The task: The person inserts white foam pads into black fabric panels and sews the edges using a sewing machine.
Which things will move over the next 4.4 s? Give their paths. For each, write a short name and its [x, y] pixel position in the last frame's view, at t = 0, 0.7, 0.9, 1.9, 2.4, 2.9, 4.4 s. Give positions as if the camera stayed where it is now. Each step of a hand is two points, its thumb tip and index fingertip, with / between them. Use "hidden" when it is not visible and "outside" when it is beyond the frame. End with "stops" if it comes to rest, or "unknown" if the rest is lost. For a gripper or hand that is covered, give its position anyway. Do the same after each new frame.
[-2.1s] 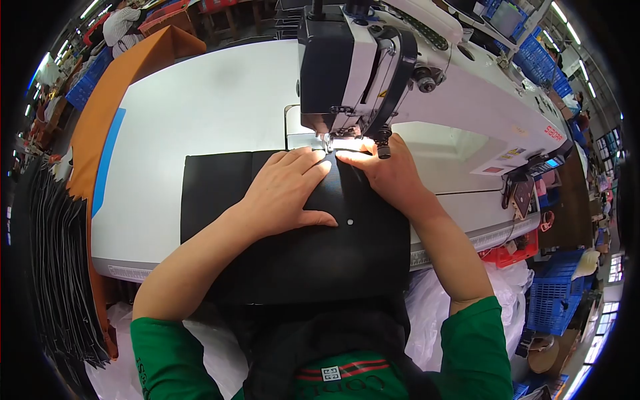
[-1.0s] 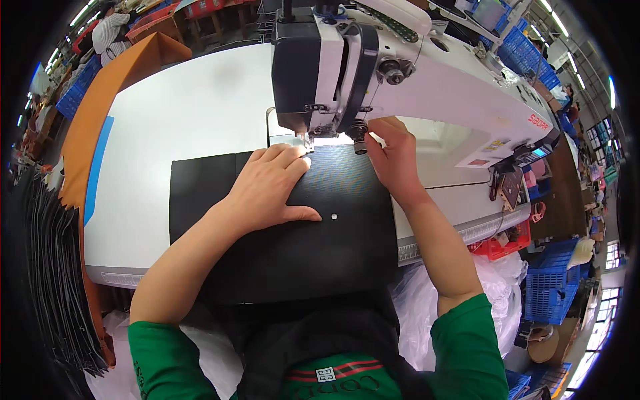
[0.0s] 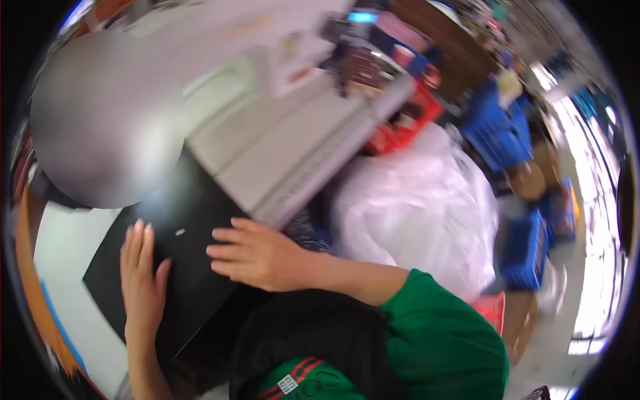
black fabric panel: [168, 250] [175, 266] [166, 267] [141, 284] [137, 287] [131, 293] [157, 241]
white foam pad: hidden hidden hidden [233, 349] [212, 323] hidden hidden
left hand: [163, 264]/[146, 228] [194, 326]/[182, 294] [194, 324]/[182, 307] [186, 322]/[183, 318] [175, 339]/[166, 327] [173, 337]/[163, 329] outside
right hand: [242, 273]/[227, 259] [415, 243]/[441, 224] [429, 239]/[451, 225] [237, 327]/[222, 330] [217, 302]/[201, 299] [150, 291]/[130, 274] [218, 242]/[214, 223]

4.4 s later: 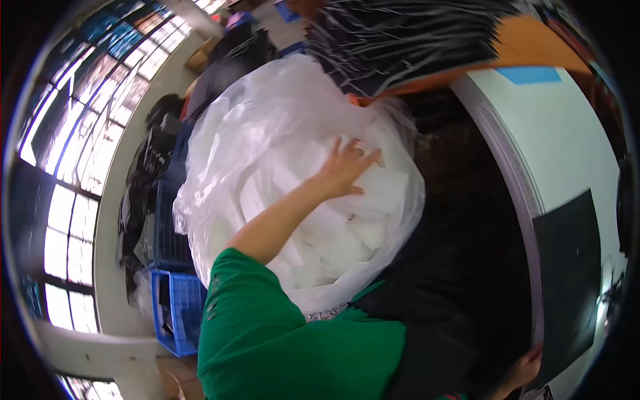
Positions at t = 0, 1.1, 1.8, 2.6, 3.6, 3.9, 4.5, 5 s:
black fabric panel: [568, 285] [579, 280] [580, 271] [576, 275] [575, 280] [571, 289] [570, 271] [568, 272]
large translucent plastic bag of foam pads: [295, 185] [291, 173] [282, 189] [274, 181] [302, 164] [313, 148] [298, 156] [289, 188]
left hand: [360, 183]/[374, 156] [272, 153]/[256, 129] [337, 175]/[338, 167] [267, 25]/[265, 29] [295, 88]/[289, 78] [312, 59]/[308, 49] [264, 119]/[258, 101] [318, 224]/[313, 187]
right hand: [541, 343]/[547, 341] [539, 347]/[541, 348] [539, 347]/[540, 348] [536, 340]/[541, 342] [531, 352]/[536, 352] [528, 354]/[532, 354] [515, 323]/[523, 308] [345, 194]/[337, 157]

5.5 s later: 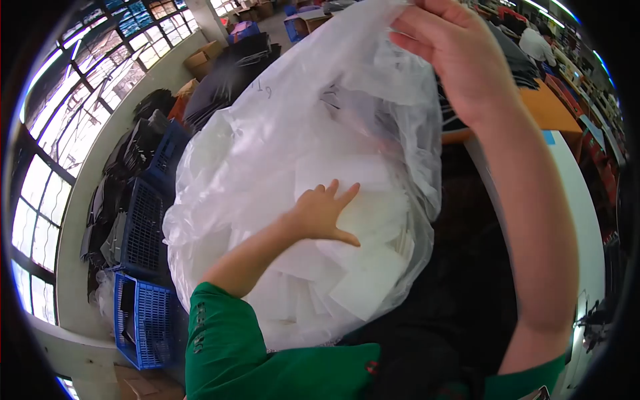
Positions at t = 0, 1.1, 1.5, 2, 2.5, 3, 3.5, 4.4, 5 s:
large translucent plastic bag of foam pads: [305, 185] [265, 132] [265, 155] [275, 158] [281, 163] hidden hidden [259, 238] [297, 218]
left hand: [347, 237]/[354, 184] [298, 129]/[293, 115] [277, 155]/[278, 140] [223, 157]/[216, 150] [245, 157]/[239, 144] [238, 179]/[234, 156] [235, 191]/[239, 179] [201, 242]/[201, 235] [204, 246]/[198, 220]
right hand: [395, 7]/[383, 0] [407, 24]/outside [387, 48]/[377, 14] [399, 9]/outside [402, 5]/outside unknown

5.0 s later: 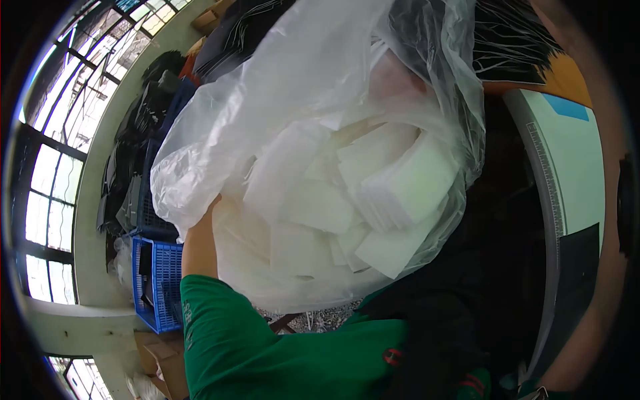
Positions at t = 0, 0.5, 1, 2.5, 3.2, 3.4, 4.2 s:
large translucent plastic bag of foam pads: [325, 155] [310, 171] [318, 170] [334, 143] [339, 121] [330, 130] [336, 149]
left hand: [219, 199]/[213, 172] [212, 194]/[218, 173] [239, 236]/[223, 207] [352, 203]/[363, 155] outside/[298, 11] [284, 9]/outside [365, 81]/[369, 68]

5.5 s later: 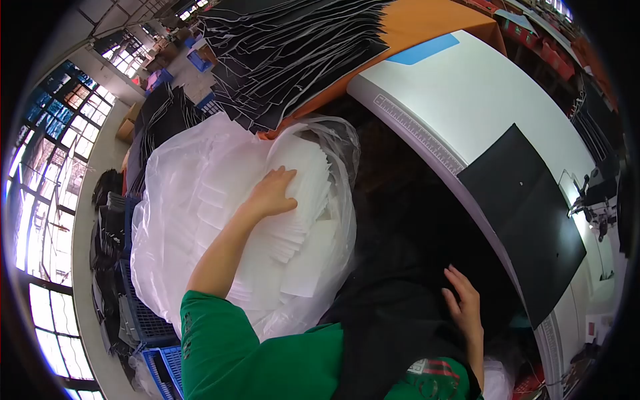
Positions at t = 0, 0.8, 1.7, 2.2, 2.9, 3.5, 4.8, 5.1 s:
black fabric panel: [527, 215] [527, 215] [527, 215] [527, 215] [535, 225] stops
white foam pad with hole: [298, 180] [301, 179] [561, 271] [556, 306] [500, 350] [518, 323] hidden hidden
left hand: [294, 208]/[294, 177] [293, 176]/[286, 153] [556, 254]/[564, 235] [561, 294]/[567, 284] [528, 273]/[536, 269] [527, 277]/[532, 277] stops
right hand: [444, 293]/[446, 273] [470, 312]/[477, 291] [530, 305]/[568, 303] [498, 334]/[529, 326] [493, 384]/[500, 378] [503, 347]/[511, 336] [535, 311]/[531, 321] [532, 313]/[529, 323]

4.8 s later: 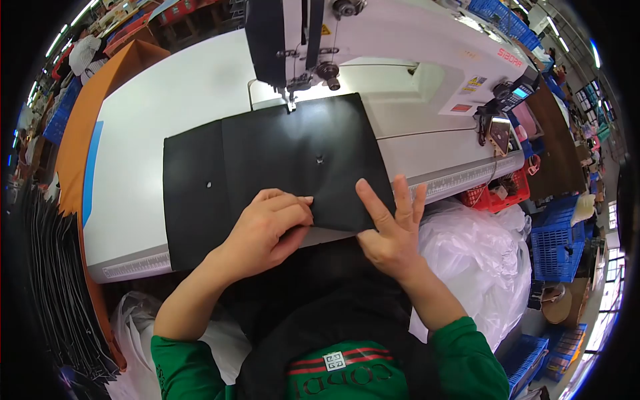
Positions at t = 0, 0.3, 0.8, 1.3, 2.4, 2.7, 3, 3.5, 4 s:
black fabric panel: [272, 175] [271, 177] [268, 178] [269, 182] [268, 166] [265, 153] [264, 140] [260, 121] [256, 104]
left hand: [300, 230]/[306, 228] [303, 231]/[311, 228] [305, 235]/[306, 230] [294, 177]/[302, 148] [289, 221]/[295, 194] [289, 202]/[294, 177] [285, 181]/[291, 158] [280, 153]/[283, 136] [275, 128]/[278, 115]
right hand: [366, 224]/[375, 234] [367, 226]/[377, 234] [317, 174]/[309, 160] [329, 223]/[312, 213] [328, 218]/[311, 209] [326, 202]/[309, 192] [322, 185]/[305, 176] [316, 161]/[299, 154] [310, 143]/[297, 136]

